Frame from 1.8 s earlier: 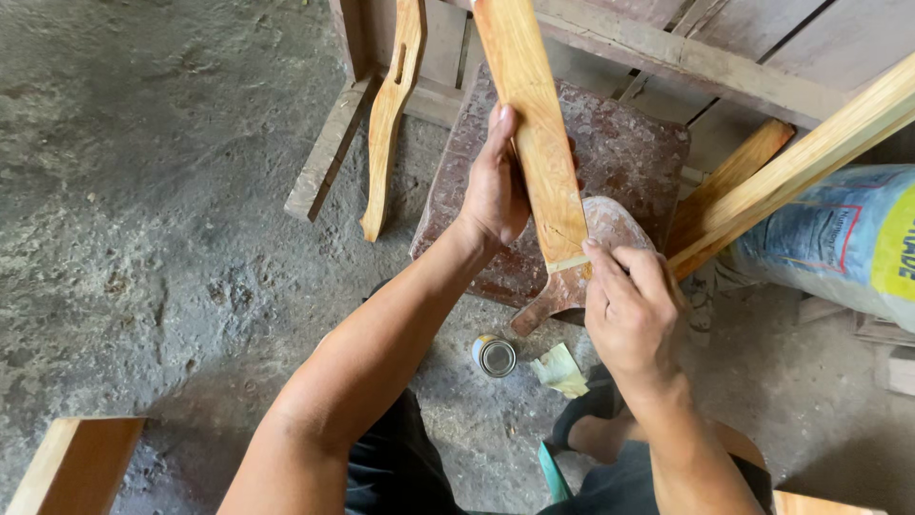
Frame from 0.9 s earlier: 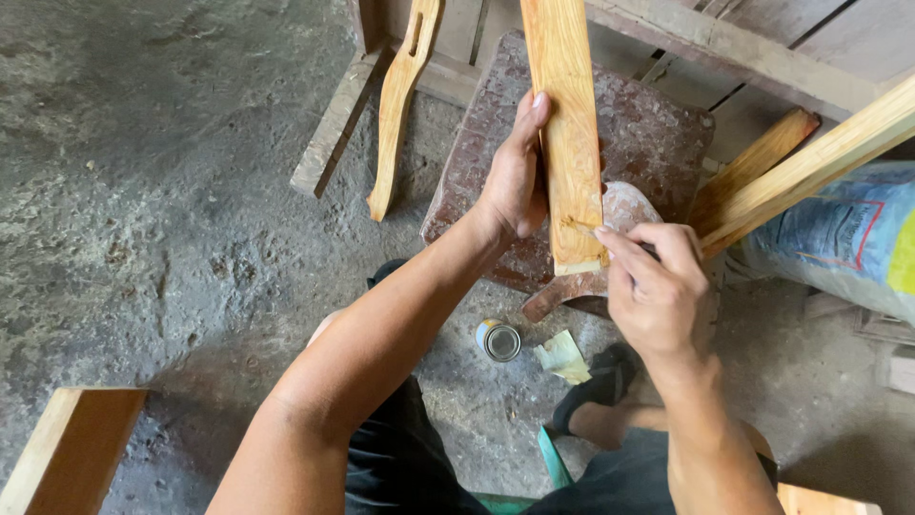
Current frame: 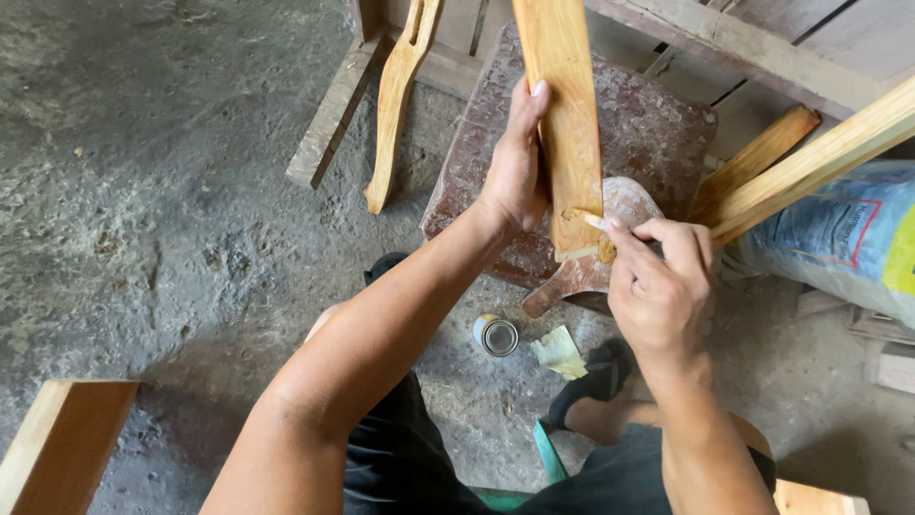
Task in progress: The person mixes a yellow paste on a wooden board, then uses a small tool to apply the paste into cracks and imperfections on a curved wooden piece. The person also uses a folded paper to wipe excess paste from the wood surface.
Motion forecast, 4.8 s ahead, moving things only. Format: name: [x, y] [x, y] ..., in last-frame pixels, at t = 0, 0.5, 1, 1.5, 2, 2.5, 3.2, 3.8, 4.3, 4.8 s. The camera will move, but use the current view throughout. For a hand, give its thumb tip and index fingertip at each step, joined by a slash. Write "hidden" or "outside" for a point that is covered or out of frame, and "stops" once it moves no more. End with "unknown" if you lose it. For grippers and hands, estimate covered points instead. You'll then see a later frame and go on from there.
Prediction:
curved wooden piece with tenon ends: [566, 97] [575, 104] [575, 107] [577, 108] [581, 69] [541, 59] [546, 66] [538, 66] [539, 76] [554, 76]
small thin metal spatula: [603, 225] [589, 243] [589, 232] [592, 229] [677, 201] [681, 202] [670, 202] [650, 209] [605, 214] [558, 215]
left hand: [543, 86]/[555, 63] [555, 90]/[573, 75] [553, 91]/[570, 73] [553, 97]/[572, 78] [561, 116]/[581, 95] [514, 76]/[577, 78] [501, 62]/[574, 82] [497, 56]/[568, 77] [506, 58]/[566, 80] [545, 78]/[561, 98]
right hand: [624, 244]/[611, 219] [612, 247]/[586, 231] [611, 245]/[588, 227] [612, 249]/[590, 229] [689, 210]/[684, 194] [692, 210]/[690, 194] [684, 213]/[684, 196] [664, 217]/[661, 200] [622, 227]/[615, 209] [576, 232]/[557, 210]

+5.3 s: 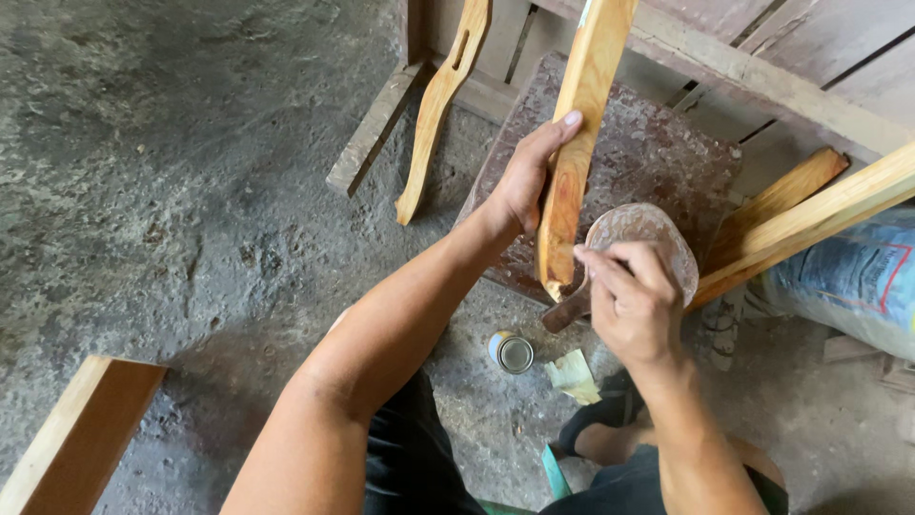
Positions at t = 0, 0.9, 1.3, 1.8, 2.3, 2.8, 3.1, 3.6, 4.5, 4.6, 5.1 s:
curved wooden piece with tenon ends: [583, 117] [581, 122] [536, 113] [508, 122] [507, 123] [530, 118] [540, 133] [552, 140] [554, 145] [556, 147] [506, 123]
small thin metal spatula: [583, 253] [579, 268] [640, 256] [660, 290] [643, 308] [633, 289] [599, 277] [612, 281] [593, 284] [593, 280] [620, 236]
left hand: [573, 119]/[582, 140] [572, 117]/[584, 134] [533, 94]/[547, 108] [493, 88]/[500, 95] [489, 84]/[513, 89] [518, 93]/[528, 103] [530, 100]/[553, 111] [542, 106]/[565, 122] [544, 110]/[568, 126] [549, 106]/[573, 121] [473, 89]/[505, 85]
right hand: [603, 266]/[585, 248] [598, 270]/[585, 258] [653, 261]/[649, 247] [675, 301]/[668, 288] [645, 325]/[636, 305] [649, 303]/[645, 287] [607, 292]/[600, 271] [635, 294]/[619, 274] [610, 297]/[594, 278] [612, 289]/[596, 271] [616, 260]/[632, 233]

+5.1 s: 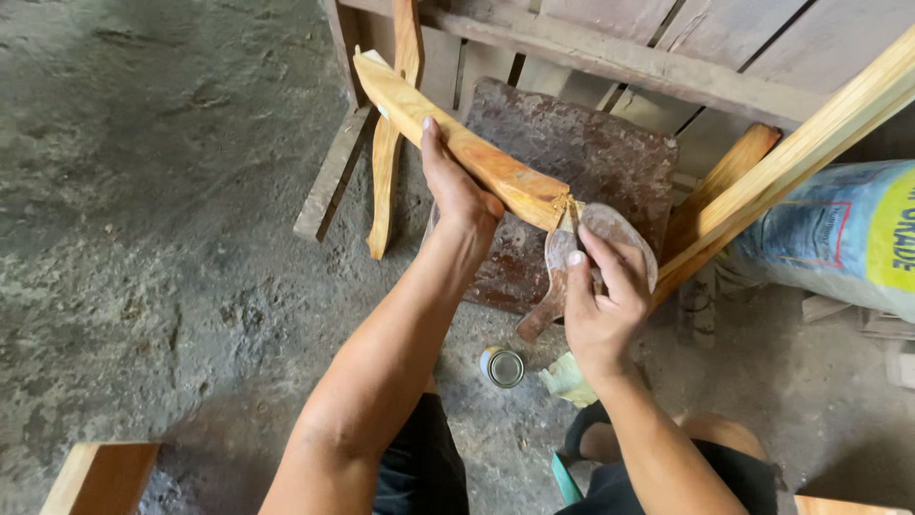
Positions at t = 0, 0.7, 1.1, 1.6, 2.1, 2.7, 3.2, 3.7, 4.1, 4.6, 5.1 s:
curved wooden piece with tenon ends: [460, 146] [458, 140] [462, 141] [466, 143] [463, 137] [443, 134] [432, 136] [441, 127] [463, 148] stops
small thin metal spatula: [578, 236] [581, 228] [573, 219] [584, 228] [583, 226] [614, 267] [613, 292] [610, 270] [588, 226] [592, 240] [589, 250]
left hand: [423, 122]/[453, 111] [417, 118]/[449, 108] [421, 117]/[455, 106] [422, 115]/[454, 104] [423, 113]/[454, 105] [411, 114]/[435, 110] [395, 112]/[419, 100] [408, 103]/[426, 103] [443, 121]/[465, 121] [444, 119]/[465, 120] [438, 116]/[459, 116]
right hand: [579, 258]/[586, 231] [585, 254]/[591, 224] [571, 245]/[573, 219] [584, 254]/[587, 229] [587, 253]/[588, 225] [621, 279]/[620, 262] [619, 307]/[614, 288] [619, 286]/[616, 268] [589, 252]/[595, 227] [593, 266]/[603, 242] [594, 276]/[598, 252]

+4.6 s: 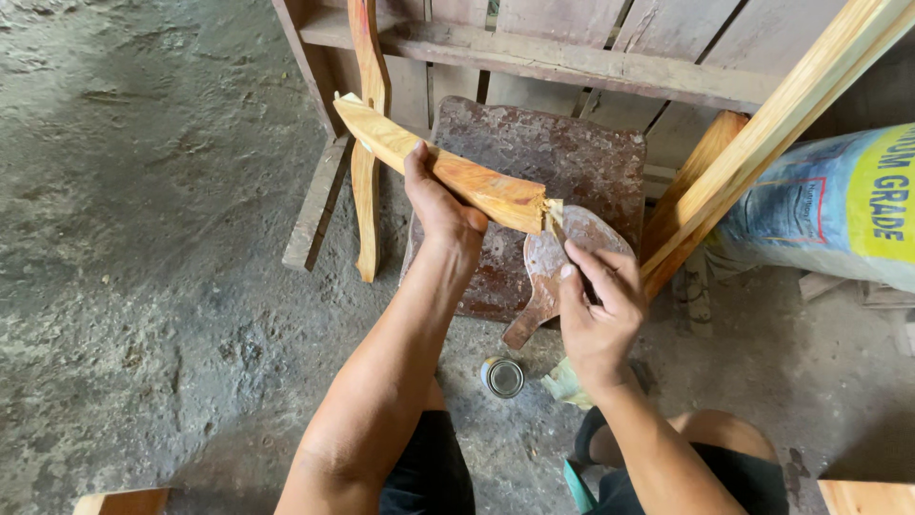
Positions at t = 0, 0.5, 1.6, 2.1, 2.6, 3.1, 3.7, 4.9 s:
curved wooden piece with tenon ends: [440, 167] [436, 165] [454, 149] [480, 150] [483, 155] [485, 159] [449, 170] [446, 164]
small thin metal spatula: [563, 243] [562, 254] [595, 261] [567, 266] [577, 257] [560, 272] [563, 265] [551, 241]
left hand: [416, 146]/[439, 144] [411, 143]/[432, 141] [449, 136]/[467, 133] [477, 139]/[487, 139] [480, 136]/[496, 149] [483, 141]/[501, 144] [424, 145]/[444, 146] [417, 144]/[440, 144]
right hand: [568, 268]/[572, 244] [572, 278]/[570, 254] [608, 266]/[601, 250] [571, 271]/[565, 257] [588, 259]/[583, 245] [571, 277]/[564, 265] [569, 285]/[572, 259] [553, 256]/[555, 232]

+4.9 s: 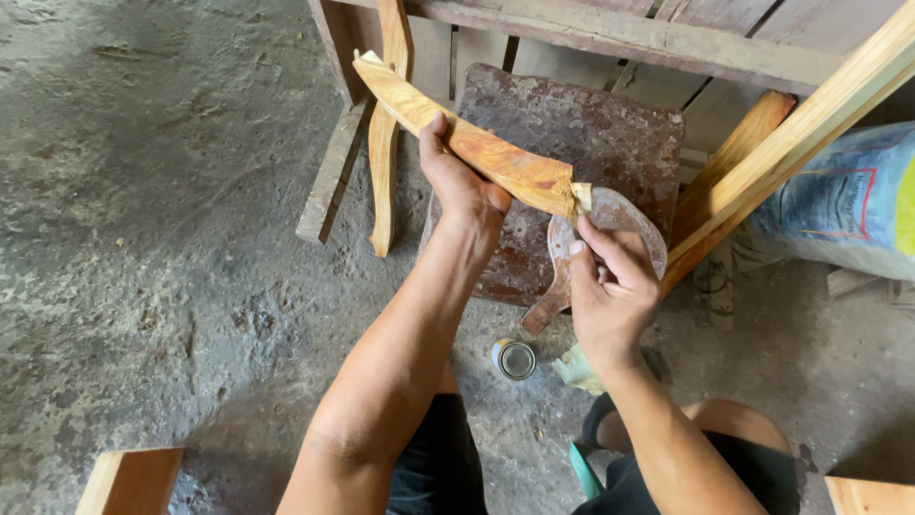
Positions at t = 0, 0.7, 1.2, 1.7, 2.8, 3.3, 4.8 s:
curved wooden piece with tenon ends: [465, 140] [463, 141] [468, 141] [465, 140] [466, 137] [452, 123] [502, 183]
small thin metal spatula: [578, 229] [570, 219] [579, 216] [575, 221] [593, 210] [627, 238] [634, 254]
left hand: [435, 117]/[459, 118] [432, 117]/[460, 119] [438, 120]/[464, 119] [435, 117]/[458, 120] [442, 113]/[463, 117] [438, 111]/[456, 113] [511, 187]/[508, 193]
right hand: [578, 245]/[583, 220] [572, 238]/[578, 213] [582, 243]/[585, 216] [582, 246]/[586, 218] [601, 246]/[594, 216] [640, 251]/[635, 237] [682, 242]/[686, 230]

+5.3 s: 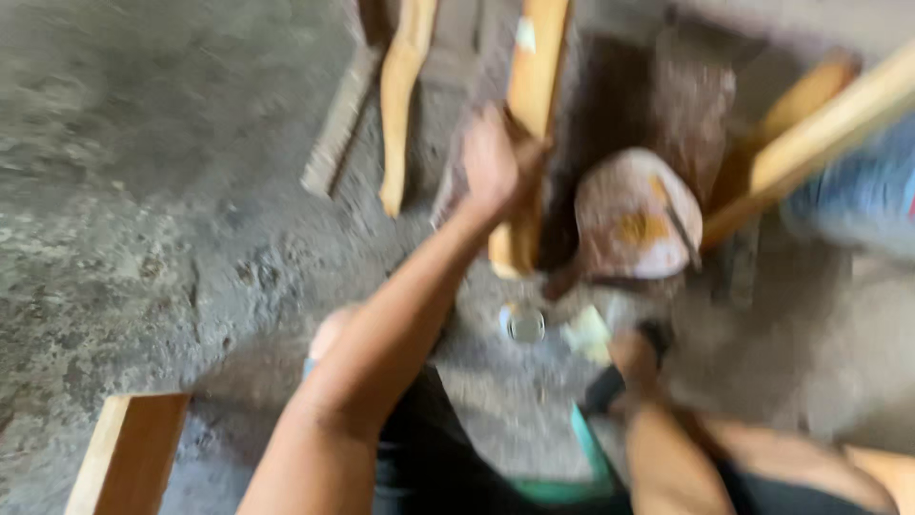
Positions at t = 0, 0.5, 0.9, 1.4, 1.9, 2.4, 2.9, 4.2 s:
curved wooden piece with tenon ends: [529, 122] [495, 123] [498, 102] [504, 122] stops
pale yellow paper: [588, 333] [588, 333] [565, 325] [550, 349] outside outside outside [580, 493]
left hand: [546, 137]/[506, 116] [507, 131]/[501, 134] [491, 119]/[471, 112] [476, 221]/[446, 178] [586, 342]/[567, 312] [581, 316]/[572, 298] [584, 305]/[577, 307] [576, 295]/[574, 295]
right hand: [606, 317]/[615, 308] [580, 344]/[601, 326] [579, 343]/[590, 331] [563, 361]/[561, 351] [618, 336]/[591, 319] [615, 298]/[616, 279] [598, 311]/[600, 296] [591, 298]/[595, 291]

